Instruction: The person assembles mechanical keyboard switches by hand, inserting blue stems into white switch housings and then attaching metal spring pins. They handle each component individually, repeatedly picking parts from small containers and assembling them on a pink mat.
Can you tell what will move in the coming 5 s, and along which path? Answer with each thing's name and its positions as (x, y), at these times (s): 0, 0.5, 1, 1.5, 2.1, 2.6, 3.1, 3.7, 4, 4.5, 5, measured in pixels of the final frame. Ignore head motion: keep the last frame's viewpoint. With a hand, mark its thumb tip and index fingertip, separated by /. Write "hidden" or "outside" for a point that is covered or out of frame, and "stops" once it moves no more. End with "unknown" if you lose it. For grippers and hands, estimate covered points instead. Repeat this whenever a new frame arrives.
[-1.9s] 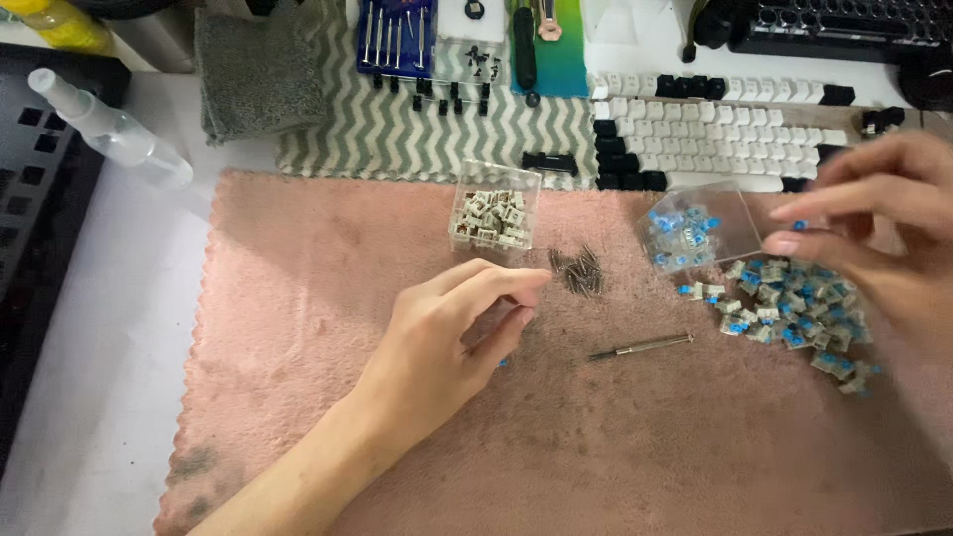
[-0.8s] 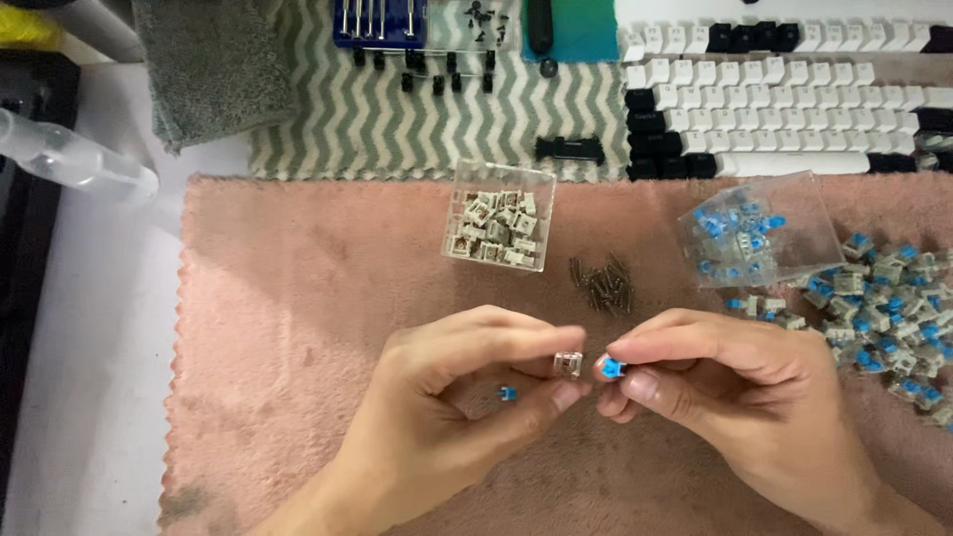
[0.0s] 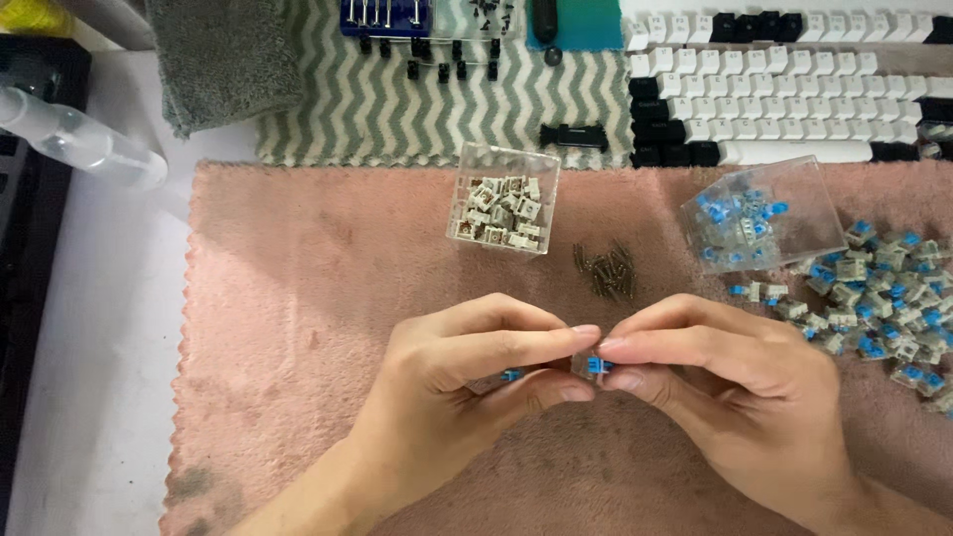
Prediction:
blue switch stem: (596, 365) (590, 372) (586, 362) (585, 366) (589, 366) (586, 381) (555, 349) (526, 318) (548, 332) (511, 303) (511, 293)
clear switch top housing: (582, 363) (583, 369) (581, 364) (582, 368) (589, 366) (586, 381) (553, 349) (528, 318) (548, 332) (511, 303) (511, 295)
white switch bottom housing: hidden hidden hidden hidden hidden hidden hidden (627, 235) (571, 358) (539, 329) (537, 319)
left hand: (585, 391)/(596, 337) (584, 391)/(583, 351) (592, 391)/(584, 352) (594, 393)/(582, 357) (598, 398)/(585, 356) (587, 413)/(588, 346) (561, 376)/(563, 344) (535, 350)/(536, 311) (545, 365)/(560, 328) (520, 333)/(522, 294) (518, 324)/(518, 283)
right hand: (612, 381)/(604, 358) (619, 376)/(600, 358) (605, 369)/(613, 360) (601, 370)/(609, 364) (610, 360)/(591, 370) (628, 389)/(586, 365) (494, 219)/(487, 182) (637, 264)/(621, 245) (589, 385)/(570, 357) (617, 239)/(604, 216) (587, 271)/(584, 255)

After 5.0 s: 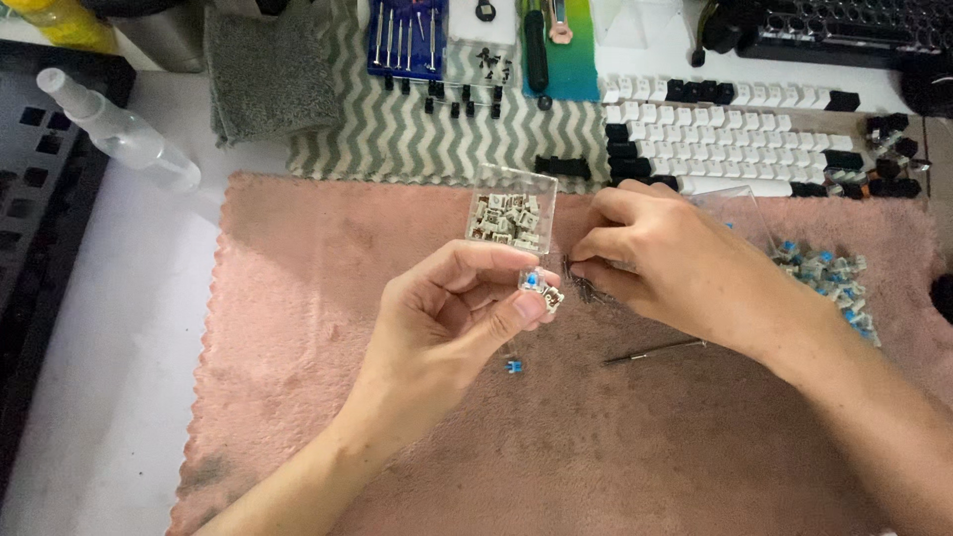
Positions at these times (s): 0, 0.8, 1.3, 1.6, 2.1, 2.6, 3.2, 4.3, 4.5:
blue switch stem: (532, 278) (530, 278) (537, 286) (532, 283) (544, 298) (568, 316) (569, 326) hidden hidden
clear switch top housing: (532, 280) (528, 280) (536, 287) (532, 283) (544, 298) (568, 316) (569, 326) stops
white switch bottom housing: (552, 299) (549, 296) (551, 304) (550, 300) (570, 304) (603, 320) (594, 332) (578, 322) (584, 326)
small metal spring: hidden (587, 270) (557, 295) (553, 298) (569, 301) (595, 320) (583, 332) hidden hidden
left hand: (538, 304)/(537, 271) (538, 304)/(535, 270) (543, 311)/(539, 280) (540, 309)/(539, 272) (553, 322)/(547, 285) (572, 344)/(572, 305) (577, 351)/(580, 308) (569, 347)/(568, 318) (574, 353)/(574, 321)
right hand: (580, 276)/(577, 263) (606, 275)/(605, 270) (577, 301)/(571, 291) (577, 304)/(561, 268) (569, 322)/(577, 290) (605, 337)/(600, 303) (594, 355)/(607, 309) (601, 339)/(592, 318) (605, 335)/(594, 320)

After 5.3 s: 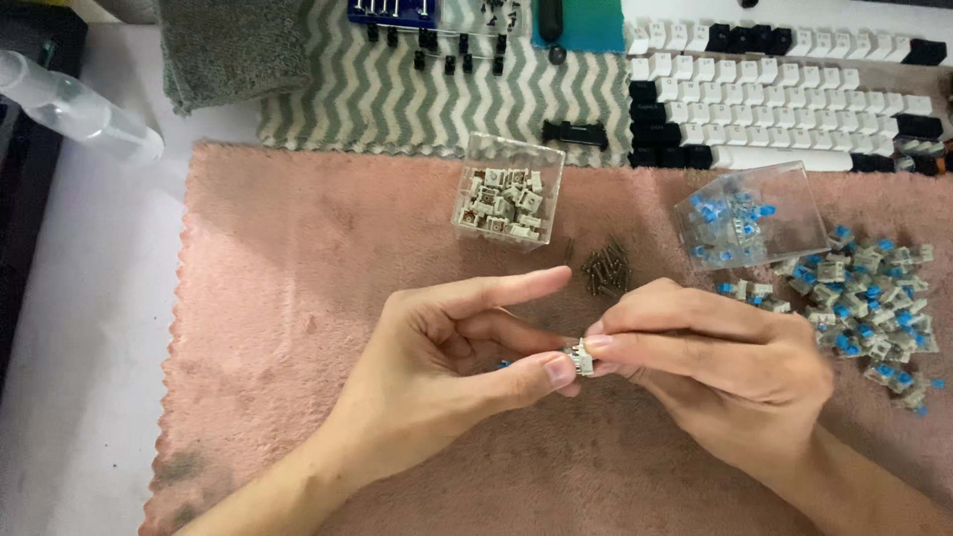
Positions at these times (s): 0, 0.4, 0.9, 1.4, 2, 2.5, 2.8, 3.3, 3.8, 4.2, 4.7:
blue switch stem: hidden (567, 350) (568, 343) (570, 364) (581, 340) (586, 344) (578, 339) (593, 367) (611, 398) (934, 299) hidden
clear switch top housing: (570, 357) (571, 354) (571, 341) (568, 358) (581, 336) (586, 338) (581, 333) (582, 340) (614, 392) (934, 299) hidden
white switch bottom housing: (582, 357) (580, 358) (577, 336) (568, 346) (583, 324) (586, 325) (582, 321) (584, 328) (619, 383) (941, 294) hidden
left hand: (561, 373)/(572, 276) (573, 372)/(578, 271) (573, 365)/(567, 312) (575, 386)/(563, 328) (571, 363)/(581, 329) (580, 358)/(587, 323) (576, 357)/(587, 321) (575, 357)/(586, 329) (593, 403)/(614, 373) (592, 377)/(614, 369) (496, 325)/(520, 307)
right hand: (605, 368)/(596, 351) (599, 355)/(589, 347) (594, 357)/(593, 337) (585, 373)/(572, 336) (592, 350)/(591, 320) (605, 348)/(590, 323) (590, 355)/(588, 318) (583, 361)/(594, 298) (630, 411)/(637, 376) (930, 329)/(939, 293) (843, 227)/(810, 201)

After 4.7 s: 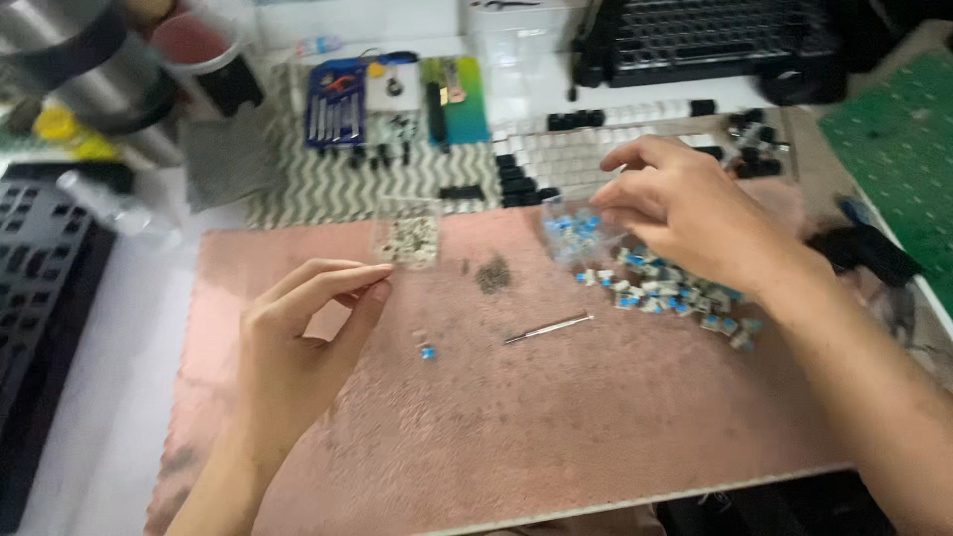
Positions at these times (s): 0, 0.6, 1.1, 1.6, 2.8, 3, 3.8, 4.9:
blue switch stem: hidden hidden hidden (600, 189) (422, 339) (437, 336) (454, 325) (435, 343)
left hand: (377, 289)/(390, 277) (365, 357)/(393, 329) (427, 355)/(432, 346) (426, 350)/(429, 346) (417, 366)/(407, 327) stops
right hand: (622, 220)/(598, 208) (604, 212)/(562, 221) (614, 211)/(605, 209) (622, 201)/(609, 197) (430, 347)/(423, 336) (441, 344)/(443, 332) (468, 328)/(454, 323) (453, 357)/(461, 309)

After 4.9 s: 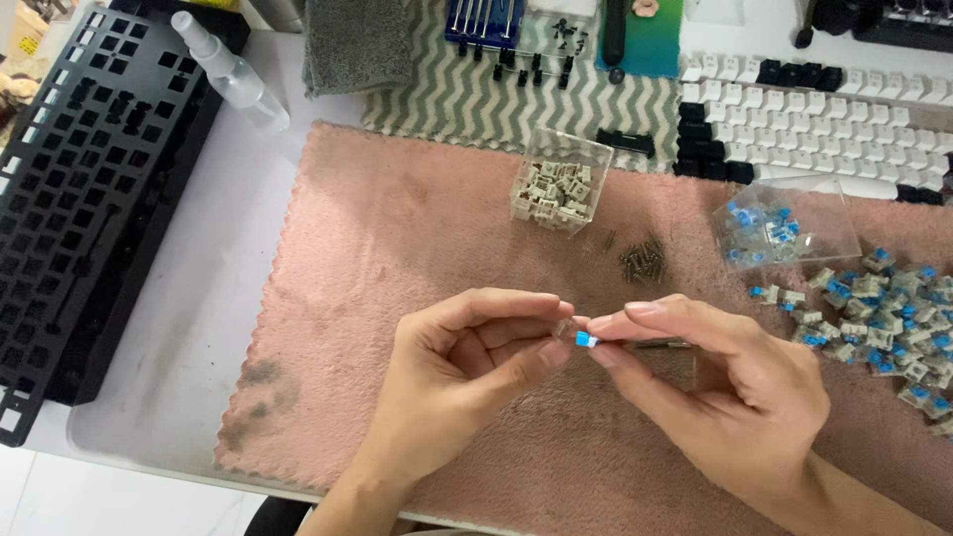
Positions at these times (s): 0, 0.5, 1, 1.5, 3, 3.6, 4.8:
blue switch stem: (585, 339) (577, 342) (578, 341) (580, 341) (582, 374) (586, 370) (586, 363)
clear switch top housing: (566, 331) (571, 339) (569, 345) (577, 341) (582, 374) (583, 370) (586, 364)
left hand: (558, 360)/(558, 315) (569, 353)/(568, 330) (572, 359)/(562, 305) (576, 370)/(566, 346) (586, 409)/(557, 341) (585, 404)/(558, 338) (572, 372)/(580, 343)
right hand: (599, 360)/(641, 312) (595, 350)/(625, 311) (597, 356)/(610, 338) (627, 408)/(602, 371) (601, 390)/(629, 384) (601, 381)/(644, 381) (606, 373)/(644, 339)

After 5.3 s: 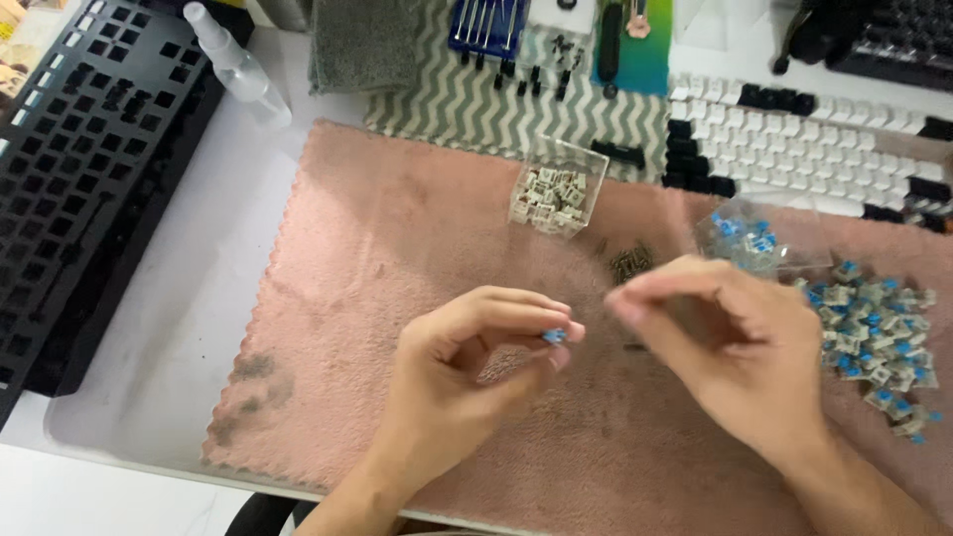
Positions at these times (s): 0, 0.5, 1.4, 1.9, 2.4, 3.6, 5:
blue switch stem: (554, 337) (533, 309) hidden hidden hidden (539, 312) (528, 302)
clear switch top housing: (554, 337) (533, 311) hidden hidden (568, 340) (539, 312) (530, 300)
small metal spring: hidden hidden (575, 322) (575, 333) (581, 330) (543, 307) (534, 295)
left hand: (564, 363)/(566, 329) (552, 335)/(544, 306) (549, 334)/(566, 340) (557, 348)/(568, 342) (555, 356)/(576, 338) (533, 334)/(544, 301) (520, 326)/(524, 284)
right hand: (619, 305)/(628, 301) (601, 254)/(608, 247) (590, 324)/(580, 323) (590, 341)/(563, 323) (608, 327)/(591, 320) (615, 214)/(591, 193) (591, 260)/(577, 248)

